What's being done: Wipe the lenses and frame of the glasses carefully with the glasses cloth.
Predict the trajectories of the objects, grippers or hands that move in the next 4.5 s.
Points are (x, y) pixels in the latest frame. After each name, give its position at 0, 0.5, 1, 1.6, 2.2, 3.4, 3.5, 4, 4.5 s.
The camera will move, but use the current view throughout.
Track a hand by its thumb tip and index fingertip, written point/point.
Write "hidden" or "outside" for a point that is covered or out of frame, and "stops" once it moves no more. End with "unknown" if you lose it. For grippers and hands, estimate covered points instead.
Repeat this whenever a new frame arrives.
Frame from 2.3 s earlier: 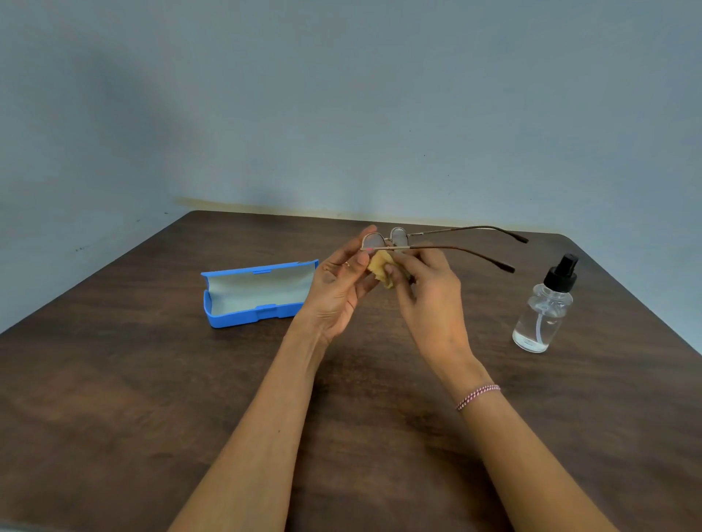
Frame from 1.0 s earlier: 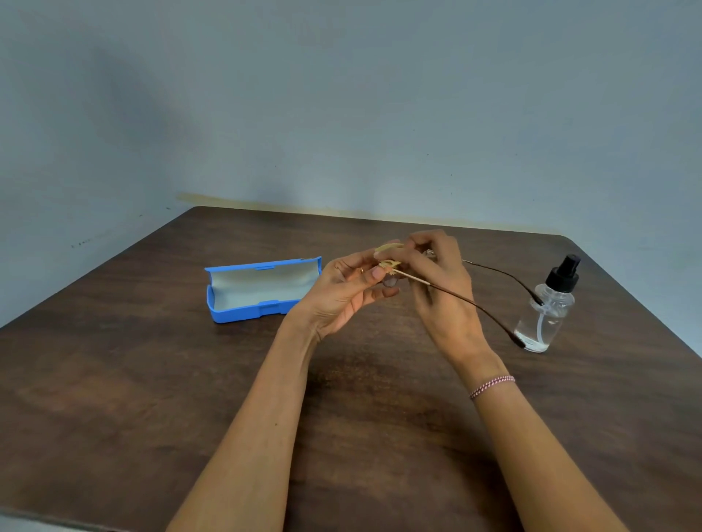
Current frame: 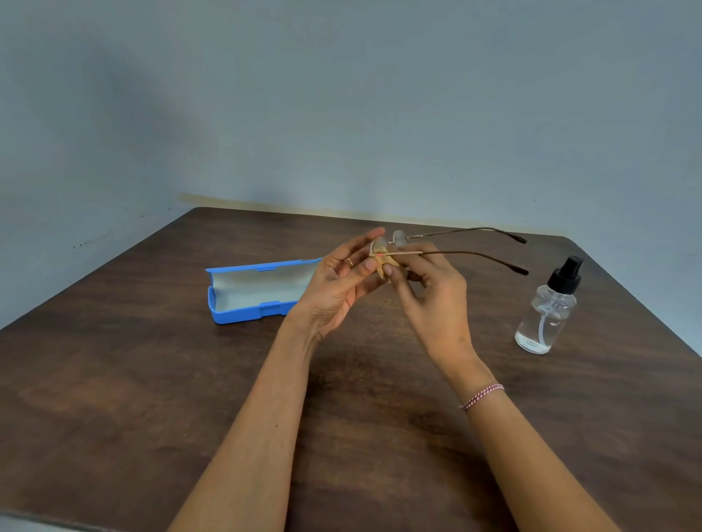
thin metal-framed glasses: (392, 243) (384, 238) (387, 238) (382, 239) (419, 239) (386, 255) (393, 259) (382, 268) (384, 276)
yellow glasses cloth: (384, 264) (374, 264) (378, 263) (376, 264) (414, 246) (420, 250) (419, 257) (395, 255) (388, 259)
left hand: (381, 262)/(386, 232) (373, 250)/(375, 229) (373, 248)/(377, 227) (371, 247)/(370, 229) (384, 249)/(393, 245) (403, 262)/(409, 252) (409, 268)/(420, 259) (414, 276)/(411, 239) (400, 280)/(409, 255)
right hand: (389, 265)/(384, 249) (384, 269)/(378, 248) (395, 267)/(386, 245) (392, 271)/(386, 242) (427, 254)/(423, 234) (422, 248)/(429, 232) (419, 256)/(419, 242) (417, 271)/(394, 244) (409, 266)/(388, 250)

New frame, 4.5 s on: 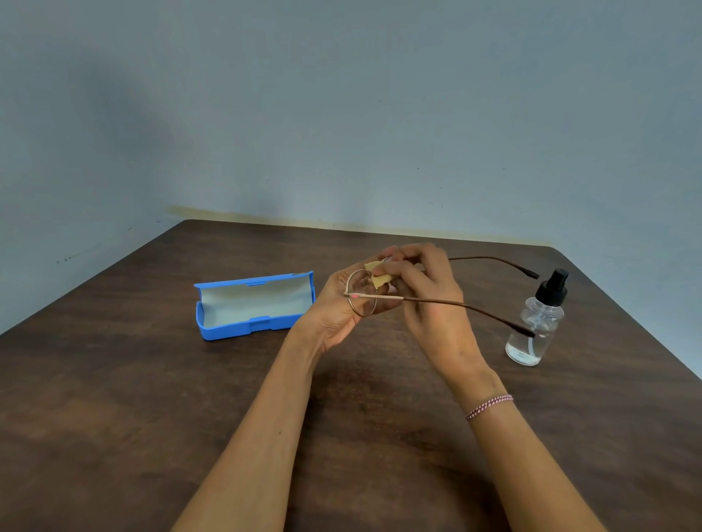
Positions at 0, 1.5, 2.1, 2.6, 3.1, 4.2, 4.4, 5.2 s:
thin metal-framed glasses: (375, 290) (367, 283) (382, 290) (375, 292) (383, 292) (365, 271) (366, 271) (359, 263)
yellow glasses cloth: (378, 273) (374, 268) (397, 266) (382, 270) (391, 272) (382, 272) stops
left hand: (391, 294)/(399, 268) (389, 284)/(396, 259) (389, 298)/(396, 266) (389, 296)/(396, 269) (396, 300)/(399, 258) (381, 278)/(387, 261) (383, 279)/(390, 262) (371, 267)/(378, 252)
right hand: (399, 281)/(378, 264) (397, 290)/(374, 258) (422, 278)/(402, 253) (406, 282)/(385, 258) (400, 281)/(391, 260) (390, 282)/(385, 264) (388, 280)/(381, 260) (382, 279)/(381, 258)

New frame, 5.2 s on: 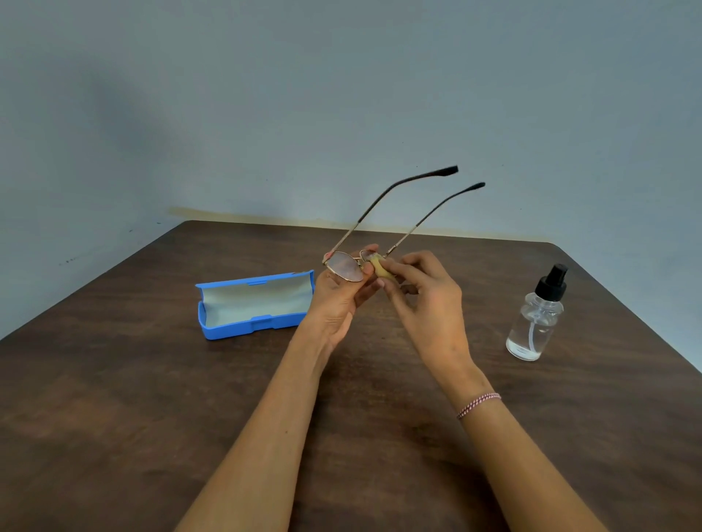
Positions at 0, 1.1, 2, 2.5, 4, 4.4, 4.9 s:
thin metal-framed glasses: (360, 261) (370, 267) (374, 270) (376, 280) (359, 250) (370, 257) (382, 263)
yellow glasses cloth: (380, 265) (384, 265) (392, 267) (381, 263) (394, 264) (393, 266) (418, 258)
left hand: (372, 265)/(378, 250) (392, 274)/(395, 257) (397, 279)/(402, 268) (403, 287)/(405, 267) (370, 254)/(378, 241) (381, 262)/(391, 256) (398, 263)/(414, 272)
right hand: (383, 277)/(381, 256) (393, 276)/(389, 259) (398, 273)/(391, 253) (404, 280)/(382, 251) (396, 275)/(395, 251) (396, 274)/(394, 254) (421, 271)/(416, 258)

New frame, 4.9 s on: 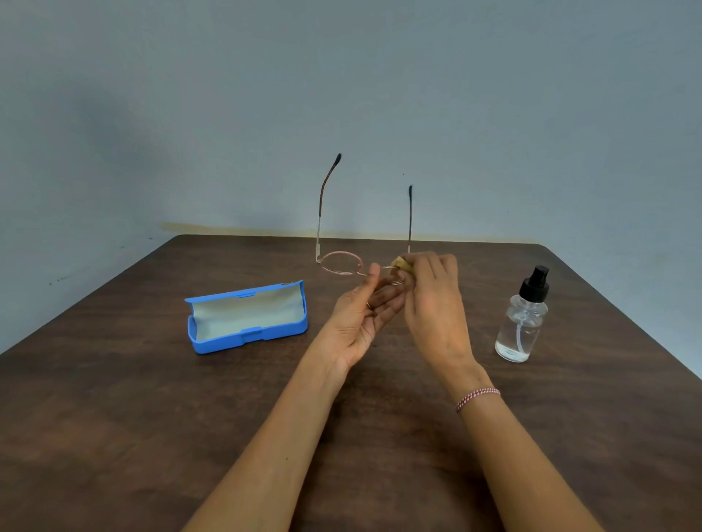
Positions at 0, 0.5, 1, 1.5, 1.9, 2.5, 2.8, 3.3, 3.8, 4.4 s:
thin metal-framed glasses: (367, 271) (389, 283) (385, 285) (368, 281) (366, 282) (359, 279) (365, 285) (365, 285) (368, 297) (365, 281)
yellow glasses cloth: (403, 264) (425, 268) (431, 265) (376, 271) (361, 281) (351, 280) (366, 273) (350, 275) (372, 266) (356, 276)
left hand: (383, 270)/(399, 279) (352, 263)/(366, 250) (357, 275)/(368, 251) (368, 285)/(377, 256) (357, 280)/(373, 254) (356, 287)/(363, 250) (361, 289)/(371, 254) (364, 294)/(375, 262) (370, 300)/(382, 275) (364, 288)/(369, 249)
right hand: (406, 277)/(401, 264) (426, 266)/(413, 261) (430, 261)/(426, 251) (378, 281)/(374, 257) (359, 291)/(354, 270) (359, 296)/(347, 268) (370, 287)/(367, 263) (370, 294)/(351, 266) (398, 287)/(376, 256) (366, 291)/(356, 267)

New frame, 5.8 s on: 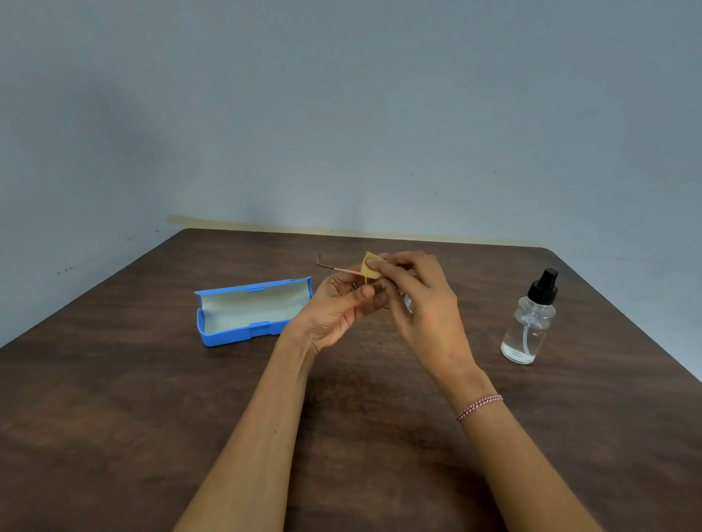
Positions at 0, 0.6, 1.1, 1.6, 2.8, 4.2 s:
thin metal-framed glasses: (378, 282) (375, 274) (370, 271) (370, 276) (361, 268) (376, 269)
yellow glasses cloth: (372, 265) (364, 272) (365, 283) (359, 284) (365, 286) (379, 273)
left hand: (381, 290)/(391, 272) (372, 281)/(379, 246) (355, 274)/(370, 246) (357, 283)/(376, 257) (339, 263)/(351, 238) (373, 273)/(379, 245)
right hand: (388, 282)/(377, 257) (374, 288)/(365, 264) (376, 293)/(363, 274) (376, 290)/(357, 268) (382, 293)/(369, 276) (391, 277)/(382, 260)

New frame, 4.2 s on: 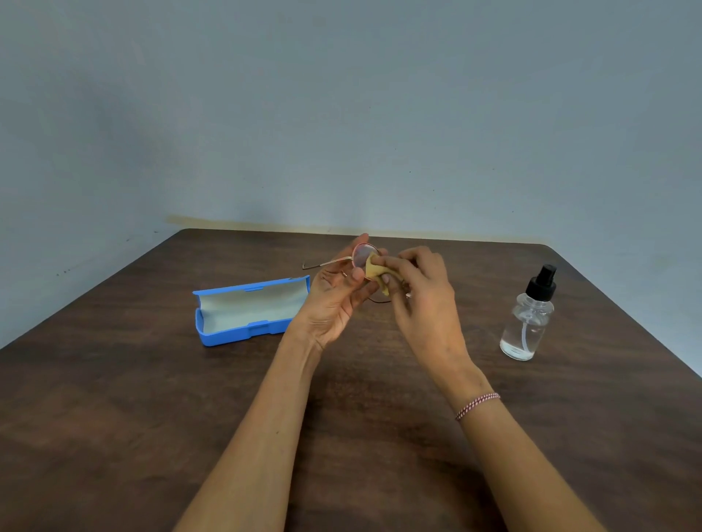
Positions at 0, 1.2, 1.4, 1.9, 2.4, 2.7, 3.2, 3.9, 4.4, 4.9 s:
thin metal-framed glasses: (374, 267) (365, 254) (371, 261) (387, 268) (363, 265) (362, 267) (362, 267) (368, 274) (343, 260) (356, 260)
yellow glasses cloth: (377, 271) (394, 265) (415, 260) (423, 264) (402, 269) (392, 273) (391, 272) (437, 253) (361, 272) (373, 258)
left hand: (370, 271)/(376, 243) (338, 253)/(341, 222) (340, 256)/(350, 226) (363, 258)/(375, 239) (379, 270)/(393, 249) (381, 276)/(393, 254) (382, 277)/(394, 253) (388, 282)/(399, 257) (360, 269)/(373, 244) (368, 269)/(392, 256)
right hand: (389, 274)/(380, 257) (408, 273)/(399, 254) (424, 258)/(419, 243) (423, 257)/(423, 246) (402, 263)/(407, 253) (396, 266)/(397, 256) (395, 268)/(394, 255) (440, 242)/(447, 249) (365, 285)/(362, 264) (390, 278)/(373, 249)

